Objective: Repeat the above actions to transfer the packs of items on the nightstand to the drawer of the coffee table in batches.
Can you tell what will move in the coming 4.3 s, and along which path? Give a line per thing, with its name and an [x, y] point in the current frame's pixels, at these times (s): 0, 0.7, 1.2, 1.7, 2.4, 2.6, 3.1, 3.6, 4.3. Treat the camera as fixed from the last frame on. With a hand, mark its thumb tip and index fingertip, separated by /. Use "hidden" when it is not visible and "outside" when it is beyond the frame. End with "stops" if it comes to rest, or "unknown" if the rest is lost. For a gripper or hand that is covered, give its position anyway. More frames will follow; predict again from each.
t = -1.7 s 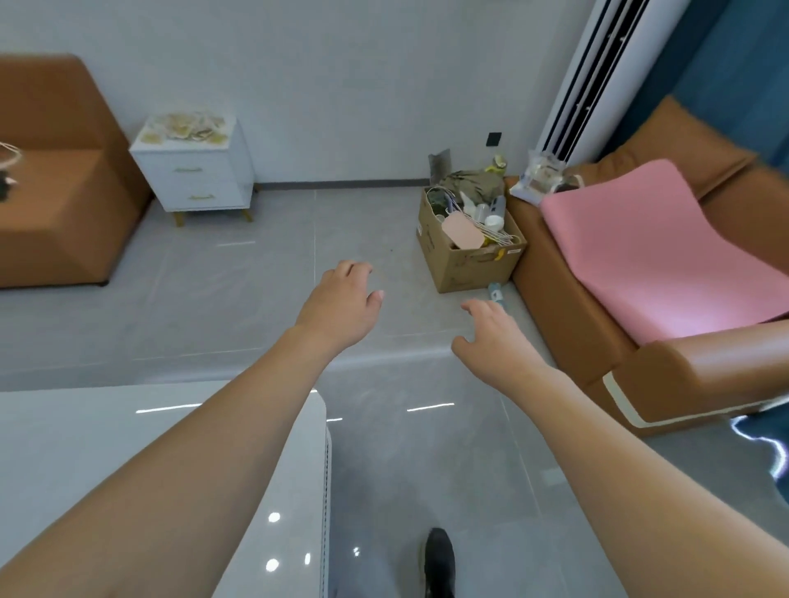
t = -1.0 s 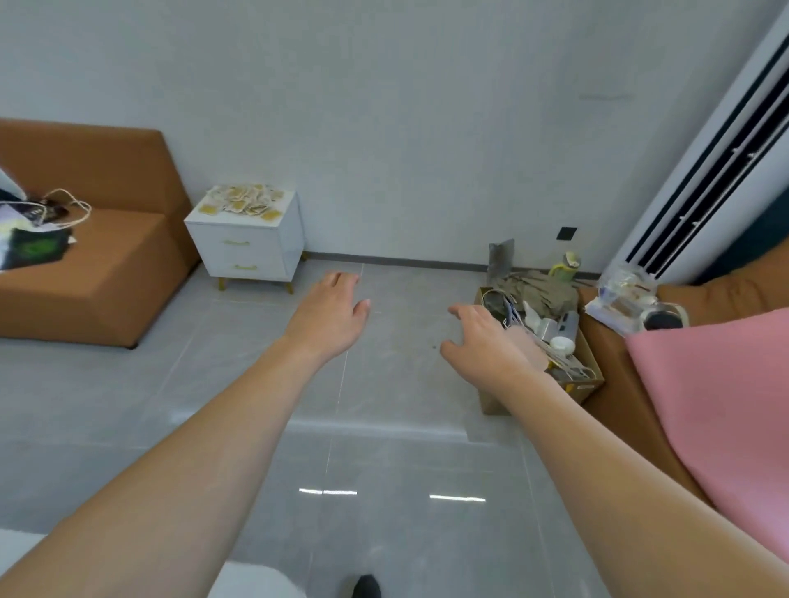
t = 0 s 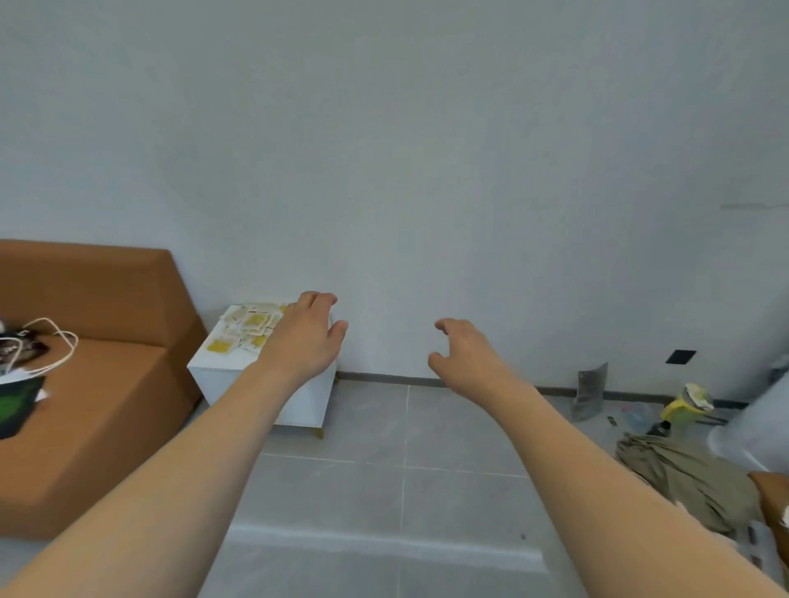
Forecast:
bunch of yellow-patterned packs: hidden hidden [256, 316] [256, 316] [255, 309] [255, 302] [252, 320] [247, 323] [232, 223]
bunch of yellow-patterned packs: hidden hidden hidden hidden [273, 313] [273, 313] [273, 316] [267, 315] [286, 252]
left hand: [340, 319]/[332, 298] [240, 230]/[238, 225] [227, 278]/[229, 277] [252, 317]/[264, 310] [260, 300]/[268, 296] [251, 299]/[255, 303] [248, 331]/[257, 315] [249, 324]/[255, 320] [235, 225]/[246, 233]
right hand: [433, 353]/[439, 321] [293, 247]/[301, 238] [265, 278]/[275, 277] [267, 316]/[278, 316] [271, 318]/[281, 316] [271, 317]/[283, 316] [270, 319]/[289, 318] [270, 316]/[279, 316] [293, 252]/[296, 250]

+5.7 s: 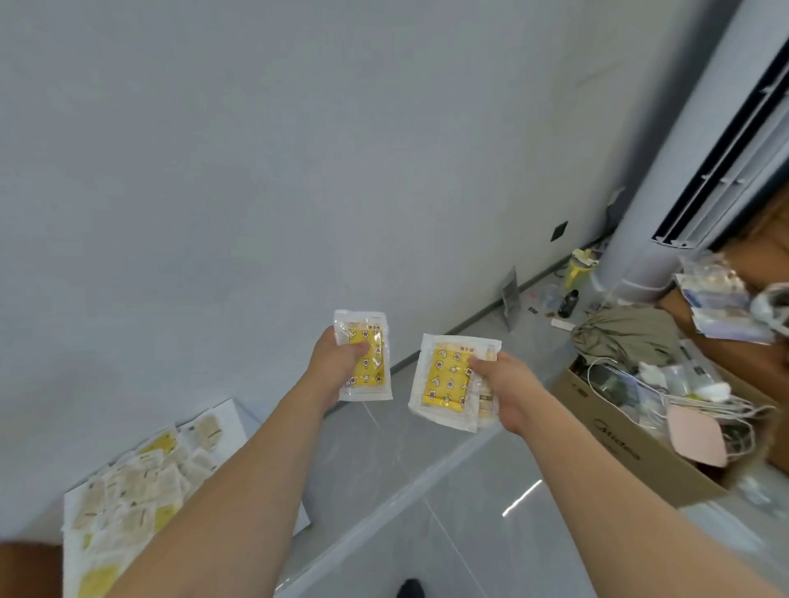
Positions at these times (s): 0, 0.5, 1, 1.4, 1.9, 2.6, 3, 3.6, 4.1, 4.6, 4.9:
bunch of yellow-patterned packs: [365, 355] [607, 367] outside outside outside hidden hidden hidden hidden hidden hidden
bunch of yellow-patterned packs: [454, 380] [713, 440] outside outside outside hidden hidden hidden hidden hidden hidden
left hand: [366, 343]/[360, 330] [609, 362]/[606, 345] outside outside outside unknown
right hand: [471, 363]/[466, 357] [733, 428]/[731, 420] outside outside unknown

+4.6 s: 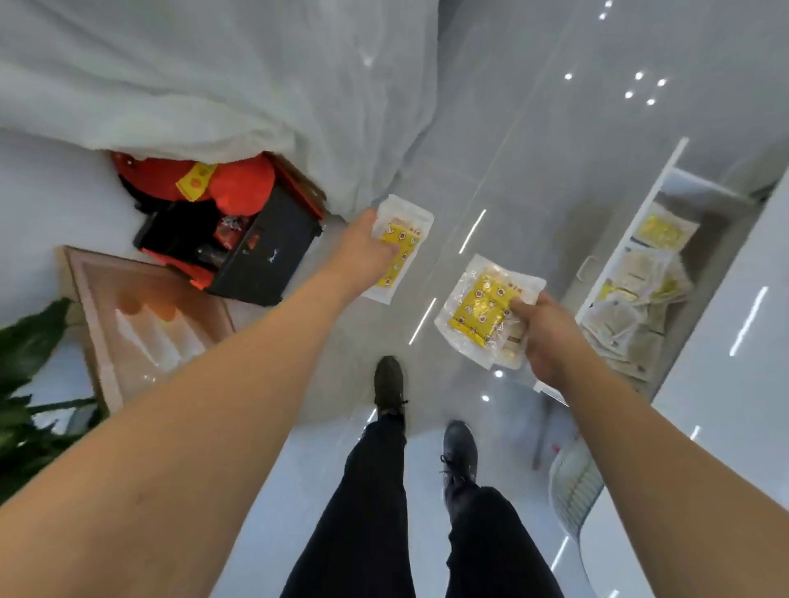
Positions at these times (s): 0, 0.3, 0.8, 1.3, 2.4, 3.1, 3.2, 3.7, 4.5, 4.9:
bunch of yellow-patterned packs: [397, 248] [509, 191] [699, 209] [681, 273] [652, 284] [618, 285] [618, 285] [606, 298] hidden hidden
bunch of yellow-patterned packs: [487, 311] [549, 268] [692, 304] [627, 313] [596, 328] [593, 334] [594, 334] [591, 334] hidden hidden
left hand: [393, 243]/[396, 220] [507, 183]/[518, 165] [700, 195]/[710, 193] [681, 258]/[690, 267] [684, 292]/[681, 300] [651, 300]/[652, 314] [651, 310]/[657, 323] [628, 357]/[630, 363] outside unknown
right hand: [510, 305]/[506, 291] [576, 271]/[572, 263] [722, 323]/[719, 313] [647, 325]/[649, 326] [614, 332]/[621, 337] [606, 339]/[623, 351] [604, 343]/[624, 356] [600, 372]/[622, 387] outside unknown

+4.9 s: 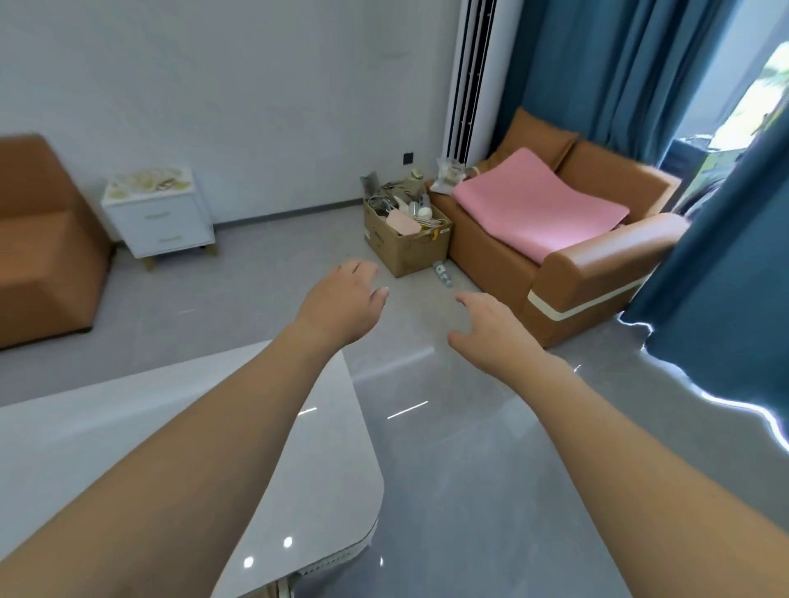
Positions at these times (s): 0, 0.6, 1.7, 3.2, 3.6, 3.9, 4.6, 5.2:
left hand: [381, 285]/[372, 269] [394, 156]/[385, 151] [294, 62]/[288, 59] [119, 83]/[114, 83] [125, 149]/[127, 149] [139, 176]/[145, 172] [133, 185]/[138, 185] [134, 174]/[139, 175]
right hand: [450, 329]/[459, 291] [443, 178]/[443, 163] [324, 71]/[325, 61] [160, 93]/[164, 92] [155, 142]/[160, 142] [153, 171]/[160, 172] [157, 178]/[159, 178] [147, 170]/[145, 171]

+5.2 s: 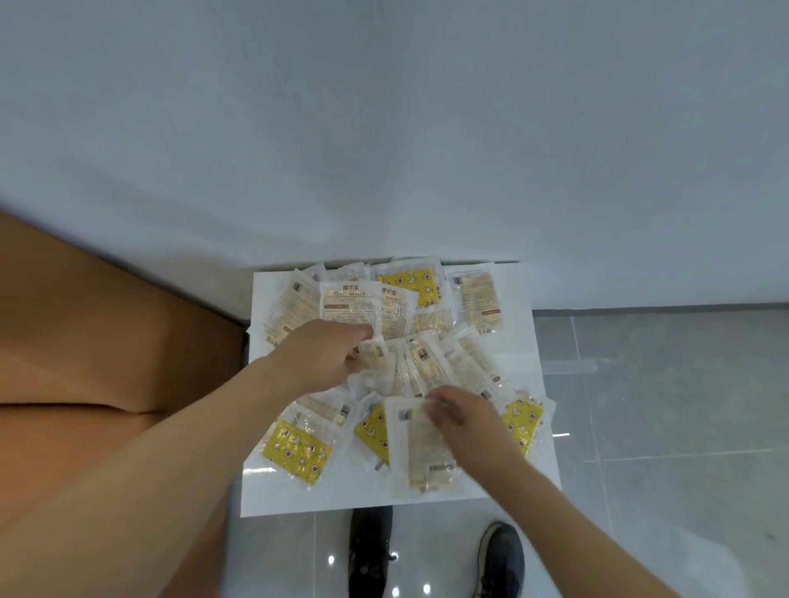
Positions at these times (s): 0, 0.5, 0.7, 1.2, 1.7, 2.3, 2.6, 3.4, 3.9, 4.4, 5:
bunch of beige printed packs: [372, 359] [334, 347] [340, 347] [348, 357] [339, 356] [449, 250] hidden hidden hidden hidden hidden
bunch of beige printed packs: [419, 444] [376, 464] [373, 463] [371, 462] [372, 457] [599, 389] hidden hidden hidden hidden hidden
left hand: [359, 356]/[369, 334] [330, 349]/[331, 322] [333, 348]/[336, 321] [343, 358]/[348, 330] [335, 358]/[339, 334] [480, 234]/[482, 212] unknown
right hand: [428, 400]/[419, 407] [396, 444]/[394, 418] [401, 439]/[393, 418] [396, 434]/[389, 415] [407, 431]/[397, 403] [685, 395]/[652, 378] unknown

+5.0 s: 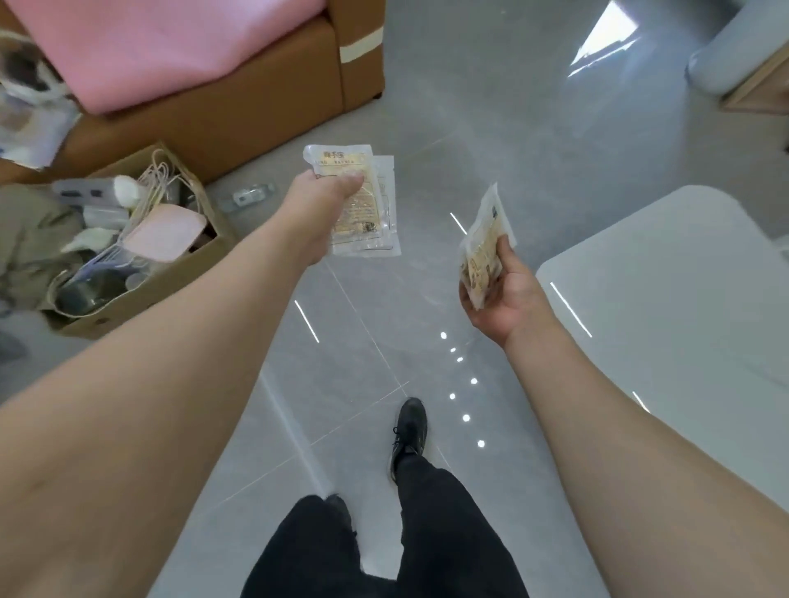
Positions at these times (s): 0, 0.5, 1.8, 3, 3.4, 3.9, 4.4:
bunch of beige printed packs: [356, 201] [448, 30] outside outside outside outside outside
bunch of beige printed packs: [485, 248] [543, 96] outside outside outside outside [772, 283]
left hand: [361, 179]/[362, 172] [458, 9]/[458, 7] outside outside outside outside outside
right hand: [495, 234]/[471, 243] [558, 83]/[531, 88] outside outside outside outside [781, 296]/[780, 294]

